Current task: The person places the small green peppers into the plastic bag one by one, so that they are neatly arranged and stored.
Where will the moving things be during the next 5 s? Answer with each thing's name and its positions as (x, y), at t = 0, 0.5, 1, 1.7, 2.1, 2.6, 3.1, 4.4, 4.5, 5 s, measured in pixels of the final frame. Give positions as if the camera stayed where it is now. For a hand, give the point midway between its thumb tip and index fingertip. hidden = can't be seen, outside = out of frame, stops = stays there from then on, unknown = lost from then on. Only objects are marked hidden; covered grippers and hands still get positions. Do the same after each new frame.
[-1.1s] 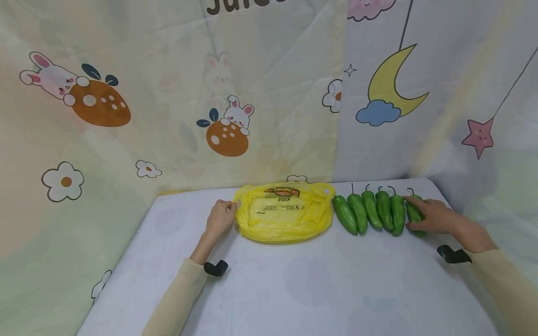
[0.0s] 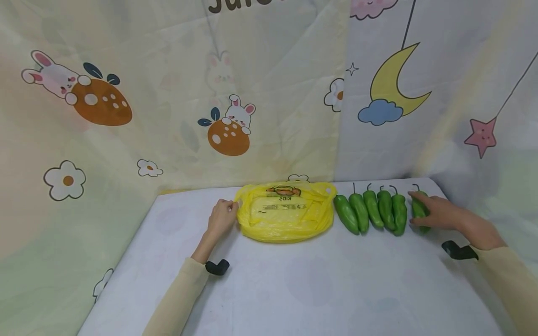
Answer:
small green pepper: (420, 212) (418, 208) (415, 205) (406, 201) (401, 200) (395, 198) (386, 196) (349, 190) (347, 190) (333, 190)
right hand: (415, 209) (412, 205) (408, 203) (400, 199) (393, 196) (387, 195) (378, 193) (343, 188) (340, 188) (326, 189)

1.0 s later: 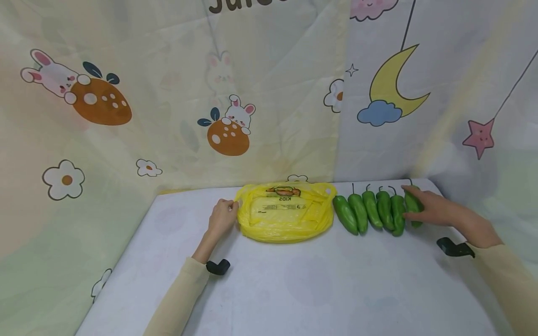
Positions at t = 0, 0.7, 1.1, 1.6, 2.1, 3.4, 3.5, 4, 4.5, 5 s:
small green pepper: (414, 205) (405, 201) (400, 200) (394, 198) (385, 196) (348, 190) (346, 190) (332, 190) (312, 191) (296, 192)
right hand: (407, 203) (399, 199) (392, 197) (386, 196) (377, 194) (342, 189) (339, 189) (325, 189) (305, 190) (289, 191)

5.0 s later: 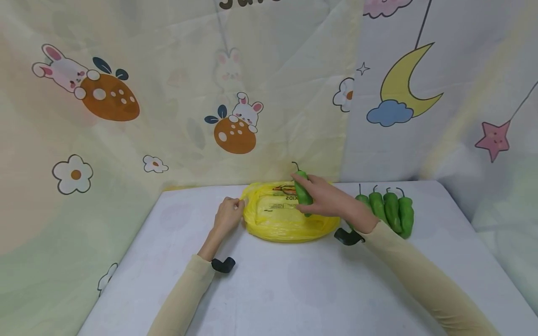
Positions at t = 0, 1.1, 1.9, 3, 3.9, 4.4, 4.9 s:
small green pepper: (303, 192) (282, 205) (280, 207) hidden (280, 209) stops
right hand: (296, 191) (275, 204) (274, 209) unknown

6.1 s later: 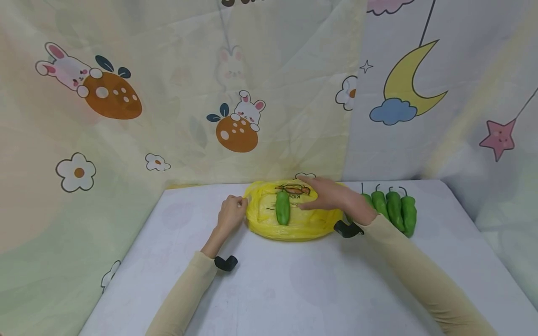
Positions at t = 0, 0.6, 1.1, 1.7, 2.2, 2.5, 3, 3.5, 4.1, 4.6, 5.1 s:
right hand: (301, 193) (317, 193) (334, 193) (368, 194) (384, 200) (395, 205) (406, 207) (409, 211) (410, 214) (413, 217) unknown

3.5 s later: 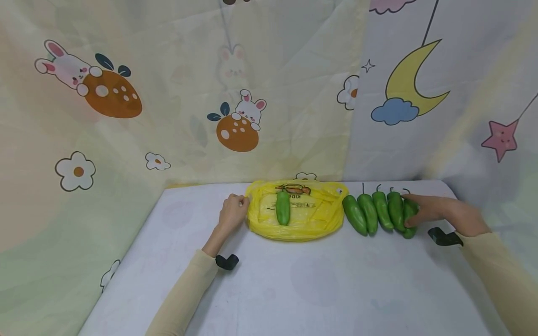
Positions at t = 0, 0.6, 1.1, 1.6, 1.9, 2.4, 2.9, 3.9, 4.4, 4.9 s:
small green pepper: (410, 218) (413, 221) (416, 223) (419, 222) (421, 222) (422, 215) (408, 210) (389, 199) (375, 196) (365, 193)

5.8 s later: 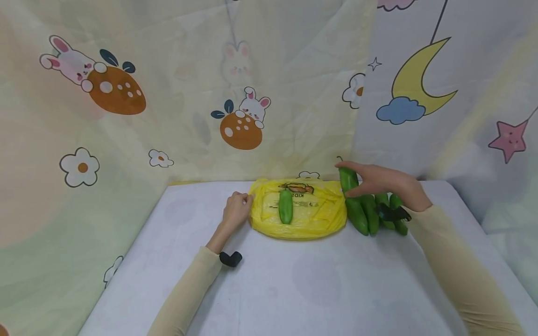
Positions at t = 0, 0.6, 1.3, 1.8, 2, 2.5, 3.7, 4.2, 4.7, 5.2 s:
small green pepper: (350, 188) (332, 187) (314, 199) (304, 203) stops
right hand: (342, 182) (325, 182) (307, 195) (299, 197) (298, 198) (295, 200) (297, 200) (298, 199) (302, 198) (313, 195)

